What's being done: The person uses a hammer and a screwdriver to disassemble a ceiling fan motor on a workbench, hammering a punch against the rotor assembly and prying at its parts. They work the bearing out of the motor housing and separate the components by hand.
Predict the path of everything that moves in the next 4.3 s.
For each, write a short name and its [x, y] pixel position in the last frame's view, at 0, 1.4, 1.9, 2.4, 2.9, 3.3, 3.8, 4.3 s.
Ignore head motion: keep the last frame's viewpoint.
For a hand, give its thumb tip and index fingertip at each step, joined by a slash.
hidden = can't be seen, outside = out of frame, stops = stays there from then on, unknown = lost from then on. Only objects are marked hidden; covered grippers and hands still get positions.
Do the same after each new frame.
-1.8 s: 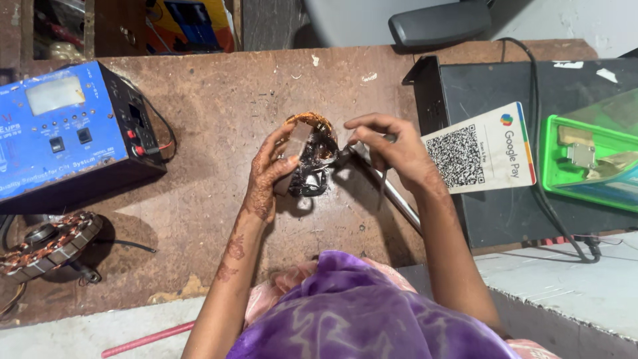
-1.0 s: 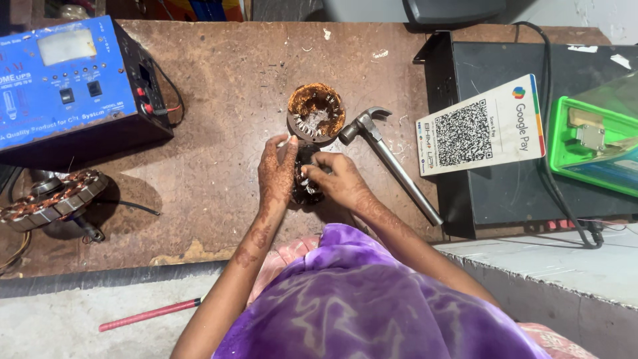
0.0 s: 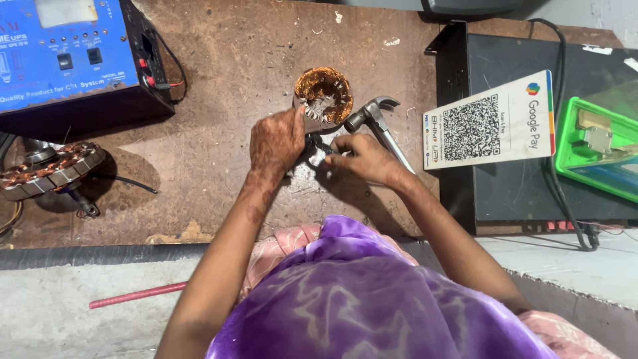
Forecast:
stator ring with white slot insulation: [313, 138] [321, 132] [317, 135] [315, 136] [319, 168] [317, 159] [316, 146] [317, 149]
green-handled screwdriver: hidden hidden [415, 138] [402, 134] [422, 170] [409, 167] [399, 145] [392, 142]
left hand: [302, 110]/[297, 123] [315, 101]/[307, 123] [314, 106]/[301, 137] [322, 145]/[311, 127] [328, 206]/[330, 171] [330, 195]/[332, 162] [310, 179]/[323, 133] [329, 177]/[331, 129]
right hand: [327, 160]/[331, 160] [328, 147]/[332, 143] [486, 90]/[467, 121] [480, 94]/[445, 117] [515, 136]/[473, 157] [506, 137]/[459, 162] [483, 126]/[453, 140] [408, 128]/[439, 96]

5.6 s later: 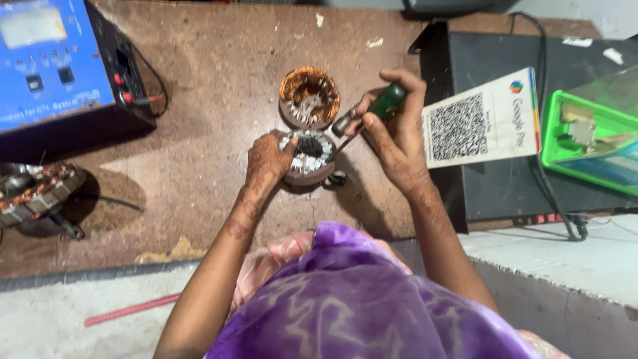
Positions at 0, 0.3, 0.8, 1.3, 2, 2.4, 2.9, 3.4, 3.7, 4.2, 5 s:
stator ring with white slot insulation: [308, 157] [317, 148] [318, 86] [315, 91] [317, 86] [311, 68] [319, 87] [301, 79] [310, 82] [306, 83] [305, 92]
green-handled screwdriver: [369, 120] [385, 116] [384, 73] [380, 86] [373, 86] [376, 63] [385, 76] [365, 62] [374, 62] [370, 71] [371, 62]
left hand: [296, 141]/[285, 136] [300, 133]/[294, 120] [305, 69]/[294, 49] [302, 75]/[292, 55] [312, 66]/[304, 42] [294, 58]/[282, 37] [308, 73]/[294, 52] [277, 80]/[266, 46] [288, 74]/[274, 50] [296, 96]/[272, 58] [282, 107]/[270, 69]
right hand: [363, 114]/[386, 73] [385, 103]/[410, 62] [384, 69]/[411, 37] [384, 84]/[410, 62] [373, 82]/[396, 61] [378, 62]/[403, 40] [387, 67]/[414, 45] [368, 52]/[394, 28] [379, 53]/[408, 30] [374, 63]/[400, 43] [374, 45]/[399, 22]

